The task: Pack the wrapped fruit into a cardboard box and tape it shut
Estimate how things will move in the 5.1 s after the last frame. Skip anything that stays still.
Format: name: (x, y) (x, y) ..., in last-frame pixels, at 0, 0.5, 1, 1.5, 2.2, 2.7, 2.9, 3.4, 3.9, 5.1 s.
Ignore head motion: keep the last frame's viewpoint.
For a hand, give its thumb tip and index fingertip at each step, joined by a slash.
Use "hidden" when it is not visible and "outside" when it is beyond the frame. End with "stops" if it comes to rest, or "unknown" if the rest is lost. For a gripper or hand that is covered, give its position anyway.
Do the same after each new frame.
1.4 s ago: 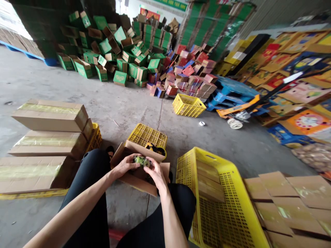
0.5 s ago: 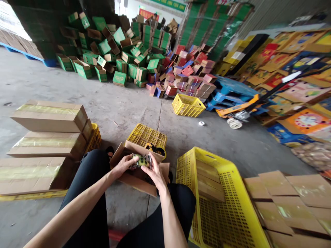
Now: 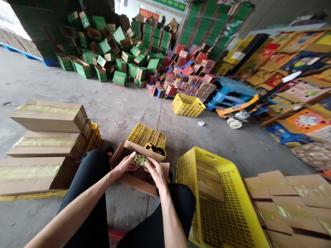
plastic-wrapped green spotted fruit: (140, 161) (144, 166) (143, 164) (143, 164) (143, 163) (143, 164) (143, 164) (142, 163) (141, 170) hidden
left hand: (135, 152)/(139, 156) (131, 149)/(134, 153) (138, 158)/(139, 158) (138, 157)/(137, 159) (140, 159)/(135, 159) (139, 159)/(135, 160) (139, 159)/(135, 160) (136, 153)/(137, 155) (134, 152)/(134, 156) (132, 147)/(133, 152)
right hand: (146, 161)/(145, 157) (149, 158)/(146, 165) (149, 157)/(144, 162) (150, 158)/(146, 159) (150, 157)/(145, 159) (149, 157)/(145, 160) (149, 158)/(145, 161) (147, 164)/(147, 161) (145, 169)/(143, 174) (140, 154)/(138, 156)

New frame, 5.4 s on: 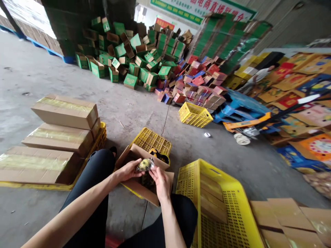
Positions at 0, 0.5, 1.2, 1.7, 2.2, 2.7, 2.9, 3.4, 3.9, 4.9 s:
plastic-wrapped yellow spotted fruit: (144, 165) (147, 171) (150, 168) (150, 168) (150, 168) (149, 170) (149, 171) (148, 167) (145, 169) (149, 169)
left hand: (143, 157)/(146, 165) (145, 166)/(145, 162) (145, 166)/(144, 163) (144, 165)/(140, 166) (145, 165)/(145, 166) (146, 166)/(146, 165) (145, 166)/(146, 164) (145, 164)/(144, 162) (143, 160)/(143, 163) (144, 164)/(144, 162)
right hand: (160, 166)/(154, 167) (155, 169)/(153, 170) (156, 169)/(155, 168) (158, 169)/(154, 170) (158, 168)/(154, 169) (157, 169)/(152, 168) (156, 168)/(152, 167) (153, 169)/(154, 164) (153, 170)/(151, 168) (160, 167)/(157, 163)

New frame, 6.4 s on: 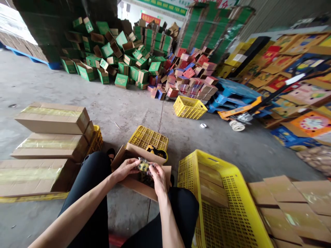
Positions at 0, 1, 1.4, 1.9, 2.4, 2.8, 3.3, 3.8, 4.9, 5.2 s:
left hand: (140, 161)/(141, 163) (141, 165)/(142, 161) (141, 166)/(141, 162) (140, 162)/(138, 163) (139, 162)/(138, 163) (140, 161)/(140, 160) (141, 164)/(141, 157) (141, 165)/(141, 156) (141, 165)/(140, 160) (141, 166)/(140, 155)
right hand: (150, 164)/(148, 164) (150, 166)/(150, 162) (149, 166)/(149, 162) (147, 166)/(147, 163) (148, 166)/(147, 163) (146, 166)/(146, 163) (147, 166)/(147, 165) (145, 167)/(145, 165) stops

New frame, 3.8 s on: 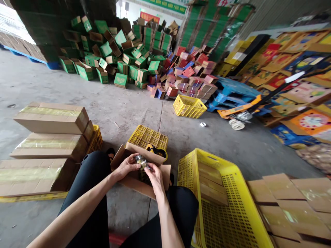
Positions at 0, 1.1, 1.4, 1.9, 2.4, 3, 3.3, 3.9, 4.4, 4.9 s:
left hand: (141, 164)/(141, 155) (140, 164)/(140, 159) (141, 164)/(140, 154) (140, 163)/(139, 155) (139, 158)/(139, 161) (137, 157)/(137, 162) (136, 153)/(138, 160) (138, 156)/(140, 163) (135, 152)/(141, 161) (140, 160)/(141, 160)
right hand: (145, 166)/(145, 164) (143, 167)/(144, 164) (143, 167)/(144, 163) (141, 168)/(143, 161) (147, 163)/(144, 164) (150, 162)/(144, 162) (151, 162)/(146, 161) (151, 161)/(145, 163) (146, 164)/(145, 162) (146, 171)/(144, 161)

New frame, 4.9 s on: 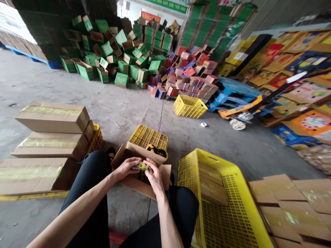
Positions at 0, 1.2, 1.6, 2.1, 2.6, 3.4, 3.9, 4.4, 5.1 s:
left hand: (140, 160)/(141, 160) (140, 164)/(140, 155) (140, 166)/(141, 155) (140, 167)/(141, 157) (140, 166)/(141, 158) (138, 158)/(138, 155) (137, 166)/(131, 167) (137, 160)/(136, 159) (137, 155)/(138, 152)
right hand: (146, 170)/(144, 161) (150, 163)/(150, 158) (150, 163)/(149, 159) (149, 163)/(148, 160) (148, 163)/(147, 160) (145, 167)/(147, 163) (144, 167)/(144, 167) (137, 176)/(137, 180) (147, 164)/(146, 160)

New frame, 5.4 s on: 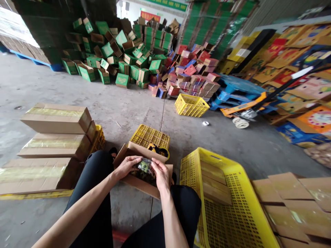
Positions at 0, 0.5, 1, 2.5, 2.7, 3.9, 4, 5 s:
left hand: (141, 158)/(143, 157) (136, 150)/(140, 153) (141, 159)/(142, 157) (142, 161)/(144, 158) (141, 161)/(143, 156) (139, 156)/(140, 153) stops
right hand: (153, 162)/(152, 158) (151, 162)/(152, 162) (154, 161)/(154, 160) (152, 163)/(156, 154) (159, 159)/(155, 158) (149, 164)/(149, 164) (149, 164)/(149, 164) (152, 162)/(148, 160)

